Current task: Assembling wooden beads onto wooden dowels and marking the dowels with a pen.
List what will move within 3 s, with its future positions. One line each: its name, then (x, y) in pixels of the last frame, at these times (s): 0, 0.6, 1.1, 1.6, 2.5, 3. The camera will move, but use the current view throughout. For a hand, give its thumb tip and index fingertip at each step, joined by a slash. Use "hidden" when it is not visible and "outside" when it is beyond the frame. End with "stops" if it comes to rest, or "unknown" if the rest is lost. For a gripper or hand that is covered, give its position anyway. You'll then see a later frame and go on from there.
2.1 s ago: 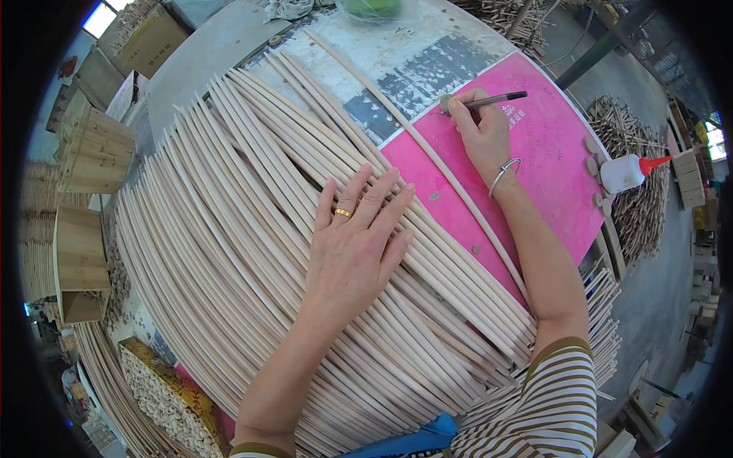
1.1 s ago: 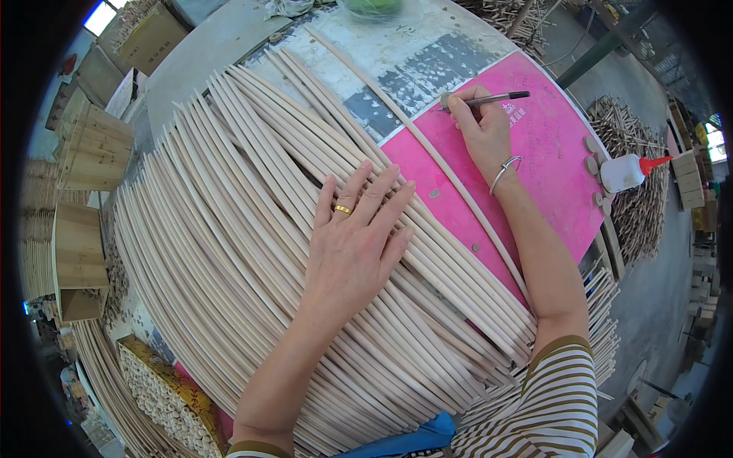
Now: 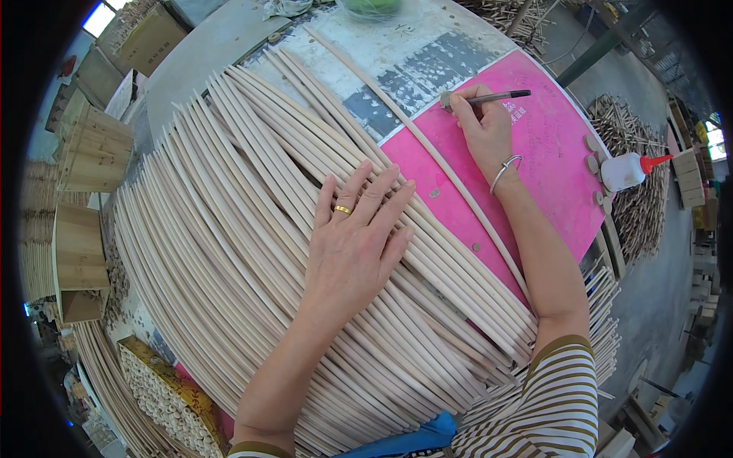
black pen: (488, 98) (488, 98) (488, 98) (488, 99) (492, 98) (461, 100)
right hand: (453, 98)/(454, 103) (454, 99)/(455, 104) (454, 98)/(455, 103) (453, 99)/(454, 104) (457, 97)/(457, 101) (447, 81)/(442, 82)

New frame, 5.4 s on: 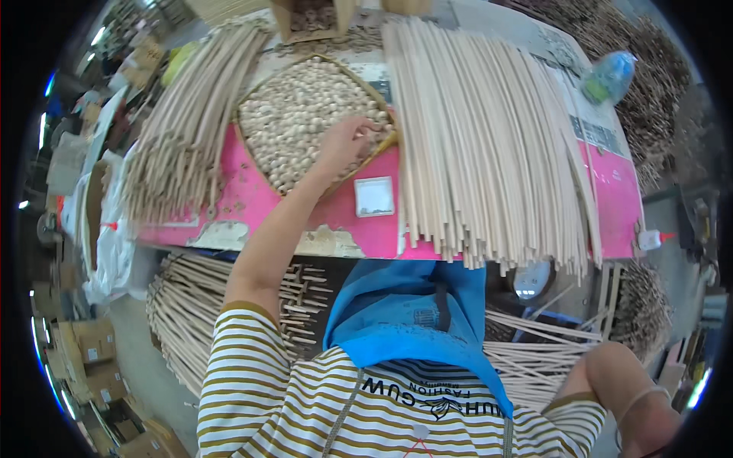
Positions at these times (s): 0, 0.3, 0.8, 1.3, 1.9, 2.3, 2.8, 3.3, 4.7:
long wooden dowel: hidden hidden hidden (557, 163) (462, 127) (466, 128) (488, 145) (430, 114) (495, 164)
round wooden bead: hidden hidden hidden (430, 192) (345, 207) (352, 210) (372, 197) (356, 202) hidden
left hand: (363, 138)/(369, 128) (371, 139)/(375, 131) (375, 165)/(386, 153) (428, 198)/(430, 185) (344, 208)/(347, 201) (351, 211)/(354, 203) (368, 199)/(375, 191) (354, 204)/(360, 195) (370, 206)/(374, 202)

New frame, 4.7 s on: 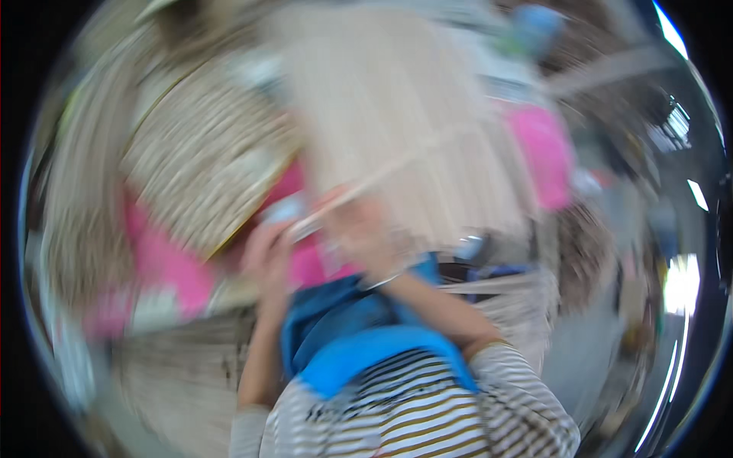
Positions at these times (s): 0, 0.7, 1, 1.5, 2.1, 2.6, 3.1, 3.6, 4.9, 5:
long wooden dowel: (418, 152) (522, 284) (485, 282) (503, 316) hidden hidden hidden hidden hidden hidden
round wooden bead: hidden (410, 175) (411, 136) hidden hidden hidden hidden hidden hidden hidden
long wooden dowel: hidden hidden hidden hidden hidden hidden (362, 117) (360, 118) (415, 181) (415, 180)
round wooden bead: hidden hidden hidden hidden hidden hidden (251, 173) (271, 236) (288, 230) (288, 231)
left hand: (290, 234)/(292, 227) (413, 167)/(419, 156) (382, 110)/(389, 106) (499, 204)/(486, 155) (345, 235)/(352, 215) (241, 180)/(243, 160) (251, 184)/(252, 173) (271, 244)/(269, 227) (289, 236)/(290, 218) (290, 236)/(291, 219)
right hand: (322, 209)/(319, 204) (458, 250)/(466, 228) (489, 297)/(494, 285) (492, 327)/(485, 323) (485, 219)/(489, 209) (471, 160)/(462, 159) (299, 200)/(304, 196) (297, 197)/(300, 192) (326, 214)/(322, 212) (333, 215)/(327, 214)

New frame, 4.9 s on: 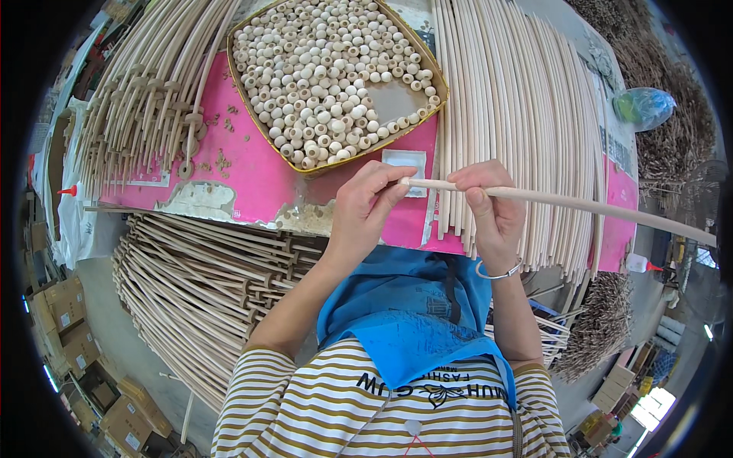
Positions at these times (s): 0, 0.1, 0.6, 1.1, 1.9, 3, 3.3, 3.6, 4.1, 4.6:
long wooden dowel: (555, 199) (557, 199) (521, 244) (499, 267) hidden hidden hidden hidden hidden hidden
round wooden bead: (404, 182) (406, 183) (423, 156) hidden hidden hidden hidden hidden hidden hidden
long wooden dowel: hidden hidden hidden hidden hidden (557, 138) (520, 109) (525, 110) (573, 165) (567, 180)
round wooden bead: hidden hidden hidden hidden hidden hidden (384, 150) (387, 185) (398, 169) (412, 175)
left hand: (404, 188)/(411, 171) (407, 189)/(415, 173) (437, 161)/(437, 136) (428, 93)/(446, 98) (460, 198)/(467, 180) (413, 87)/(412, 77) (384, 156)/(391, 138) (389, 192)/(391, 178) (400, 175)/(402, 162) (410, 181)/(415, 169)
right hand: (471, 188)/(462, 183) (477, 192)/(466, 187) (491, 249)/(488, 233) (500, 311)/(503, 302) (560, 297)/(567, 292) (501, 162)/(497, 159) (432, 150)/(438, 146) (429, 151)/(435, 149) (505, 157)/(491, 156) (500, 171)/(488, 168)

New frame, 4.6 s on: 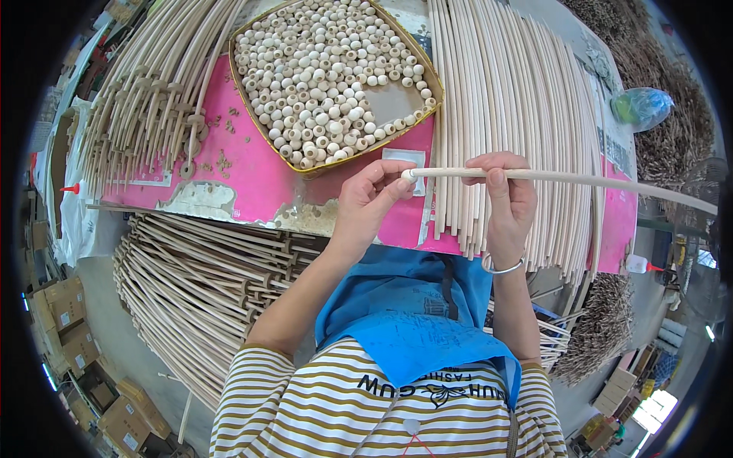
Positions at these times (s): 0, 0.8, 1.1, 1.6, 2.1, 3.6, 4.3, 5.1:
long wooden dowel: (561, 176) (535, 244) (503, 263) (513, 356) hidden hidden hidden hidden
round wooden bead: (408, 175) (416, 156) hidden hidden hidden hidden hidden hidden
long wooden dowel: hidden hidden hidden hidden hidden (502, 105) (562, 154) (556, 213)
round wooden bead: hidden hidden hidden hidden hidden (372, 140) (399, 171) (402, 176)
left hand: (406, 181)/(411, 169) (431, 160)/(434, 140) (394, 115)/(404, 106) (533, 207)/(534, 180) (429, 184)/(435, 162) (372, 147)/(376, 128) (397, 177)/(398, 162) (402, 180)/(405, 169)
right hand: (494, 169)/(482, 167) (494, 248)/(498, 232) (519, 305)/(528, 297) (507, 352)/(505, 349) (560, 282)/(568, 274) (415, 153)/(420, 149) (510, 152)/(496, 147) (484, 196)/(475, 191)

